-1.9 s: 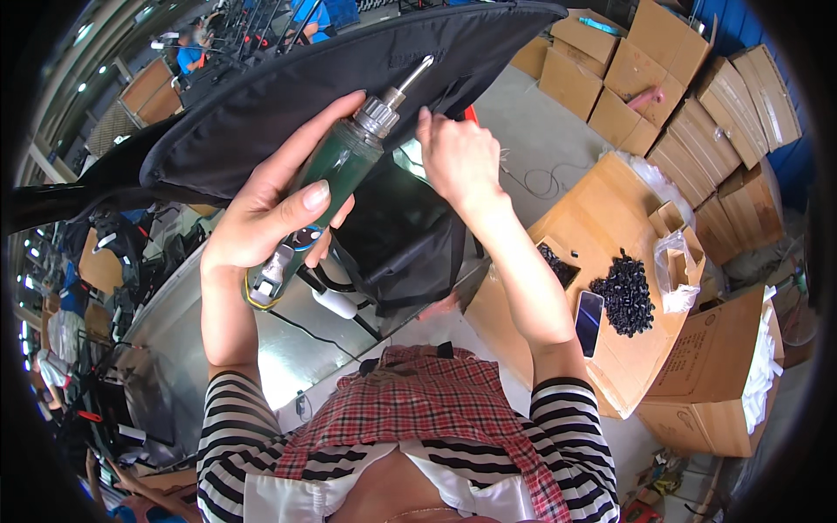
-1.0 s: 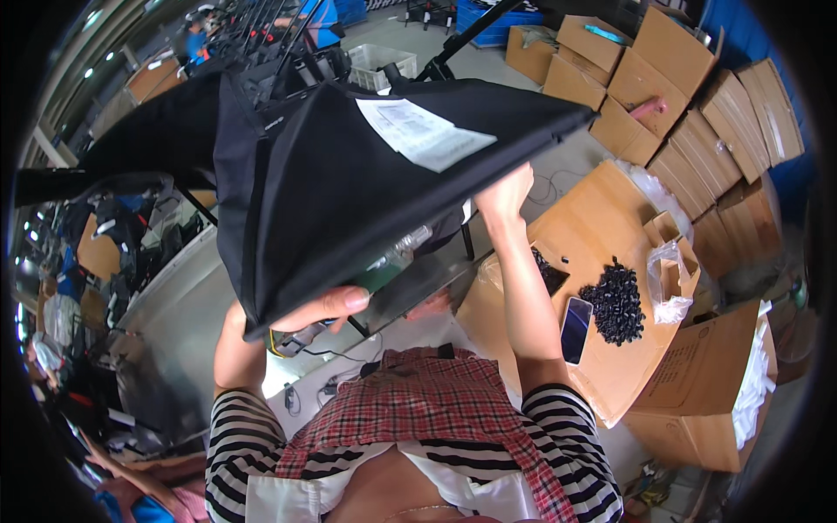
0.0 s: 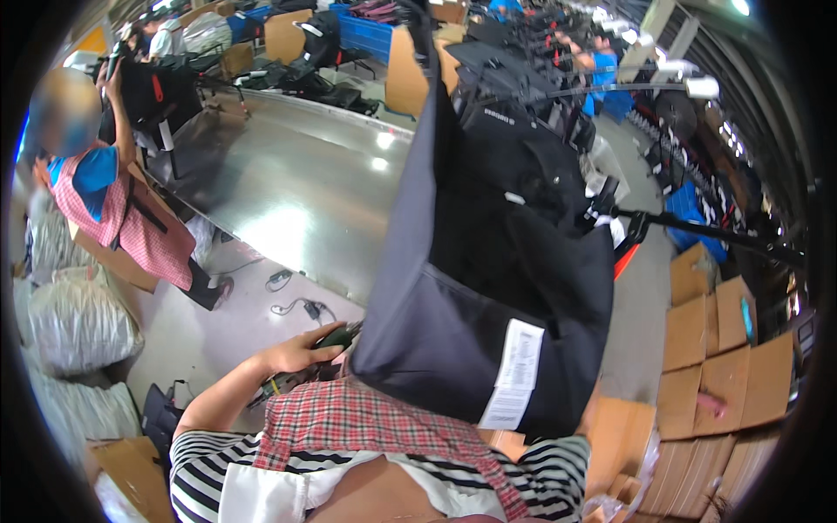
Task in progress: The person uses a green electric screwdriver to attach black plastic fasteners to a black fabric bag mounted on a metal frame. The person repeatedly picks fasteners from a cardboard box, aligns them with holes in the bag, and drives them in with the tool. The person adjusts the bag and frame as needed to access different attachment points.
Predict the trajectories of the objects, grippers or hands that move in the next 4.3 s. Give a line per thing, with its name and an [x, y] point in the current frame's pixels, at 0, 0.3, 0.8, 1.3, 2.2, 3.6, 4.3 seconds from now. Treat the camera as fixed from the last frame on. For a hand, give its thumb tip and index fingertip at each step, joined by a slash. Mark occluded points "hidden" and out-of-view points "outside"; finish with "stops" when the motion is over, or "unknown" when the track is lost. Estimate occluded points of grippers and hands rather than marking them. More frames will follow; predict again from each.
green electric screwdriver: [327, 345] [283, 358] [317, 287] [367, 273] [339, 332] [395, 377] [392, 330]
metal stroller frame with black fabric bag: [497, 248] [353, 193] [213, 125] stops
metal stroller frame with black fabric bag: [504, 72] [504, 72] [504, 72] [514, 78] [486, 200] [499, 206] [499, 206]
left hand: [339, 354]/[342, 328] [311, 337]/[317, 327] [328, 293]/[331, 283] [380, 278]/[376, 272] [353, 346]/[368, 326] [404, 384]/[407, 373] [385, 382]/[425, 290]
right hand: [597, 273]/[578, 271] [470, 198]/[453, 200] [449, 176]/[455, 176] [554, 129]/[543, 140] [437, 277]/[449, 265] [532, 431]/[536, 425] [488, 283]/[496, 270]

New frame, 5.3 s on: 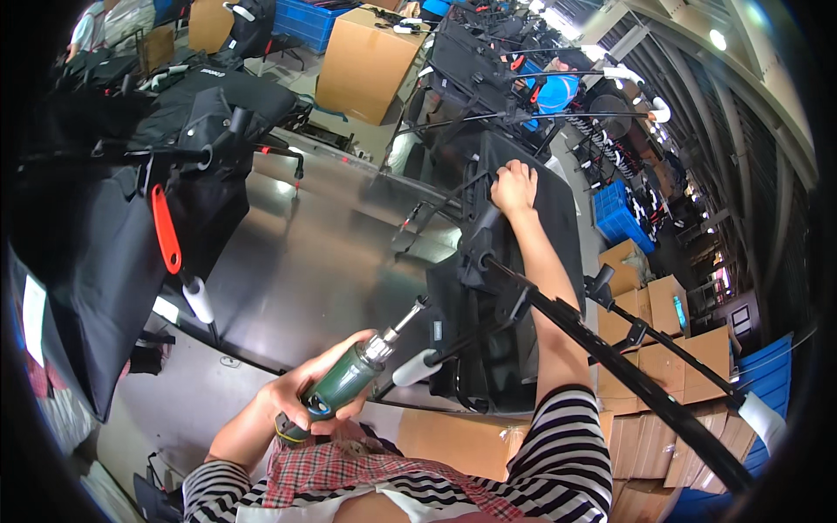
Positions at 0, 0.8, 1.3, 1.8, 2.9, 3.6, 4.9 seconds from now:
green electric screwdriver: [343, 380] [429, 337] [417, 342] [404, 458] [423, 437] [418, 442] [522, 516]
metal stroller frame with black fabric bag: [517, 268] [513, 249] [542, 260] [517, 411] [532, 396] [579, 454] [575, 427]
black plastic fastener: [422, 301] [489, 244] [454, 223] [462, 343] [515, 309] [508, 306] [675, 416]
left hand: [303, 428]/[371, 333] [423, 381]/[449, 285] [436, 390]/[416, 274] [419, 511]/[394, 372] [429, 487]/[425, 350] [429, 491]/[420, 349] outside/[569, 442]
right hand: [492, 182]/[499, 168] [462, 435]/[440, 404] [540, 181]/[546, 166] [522, 475]/[533, 420] [596, 395]/[597, 379] [707, 358]/[711, 342] [676, 392]/[700, 368]

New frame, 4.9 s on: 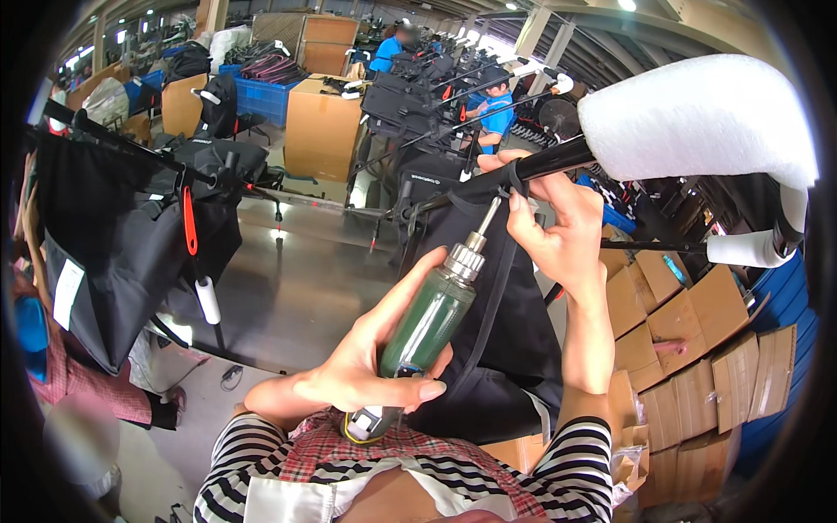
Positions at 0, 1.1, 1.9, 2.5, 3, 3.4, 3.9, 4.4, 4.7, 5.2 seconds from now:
green electric screwdriver: [421, 329] [403, 384] [409, 373] [410, 374] [413, 379] [421, 378] [419, 383] [466, 401] [446, 394] [387, 340]
metal stroller frame with black fabric bag: [490, 294] [470, 320] stops
small cardboard fastener box: hidden [538, 418] [544, 422] [574, 409] [595, 403] [618, 414] stops
black plastic fastener: hidden hidden hidden hidden hidden hidden hidden [560, 300] [534, 297] [481, 208]
left hand: [440, 395]/[438, 254] [374, 439]/[426, 334] [405, 421]/[411, 331] [410, 422]/[410, 330] [422, 423]/[409, 333] [430, 422]/[412, 333] [439, 429]/[400, 322] [467, 465]/[477, 344] [452, 465]/[464, 334] [366, 427]/[411, 269]
right hand: [516, 194]/[502, 158] [542, 427]/[544, 424] [550, 425]/[554, 420] [562, 422]/[579, 413] [583, 418]/[600, 405] [614, 417]/[626, 421] [577, 422]/[579, 421] [559, 310]/[568, 293] [531, 305]/[541, 288] [494, 315]/[514, 274]

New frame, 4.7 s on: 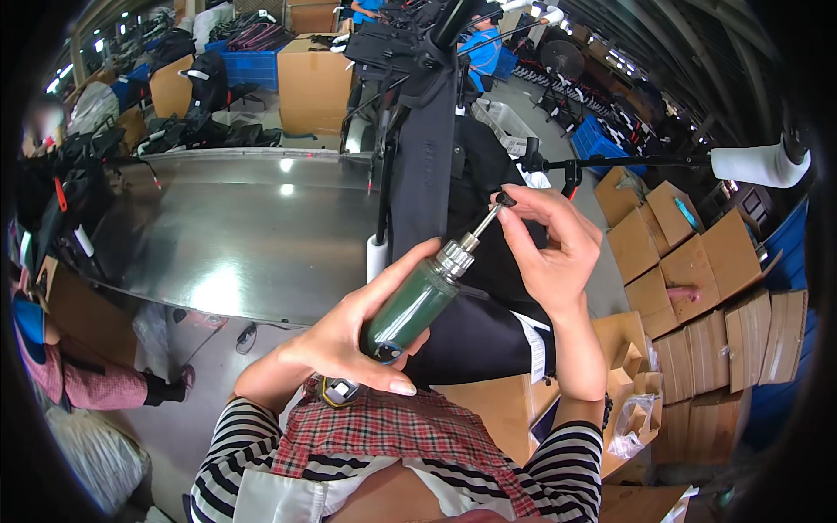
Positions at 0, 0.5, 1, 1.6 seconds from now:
green electric screwdriver: [409, 310] [336, 247] [272, 165] [298, 174]
black plastic fastener: [505, 199] [420, 98] [314, 17] [318, 45]
left hand: [416, 392]/[431, 245] [312, 340]/[366, 177] [244, 222]/[307, 117] [292, 208]/[315, 134]
right hand: [504, 210]/[510, 187] [447, 210]/[462, 161] [370, 188]/[364, 165] [446, 123]/[447, 105]

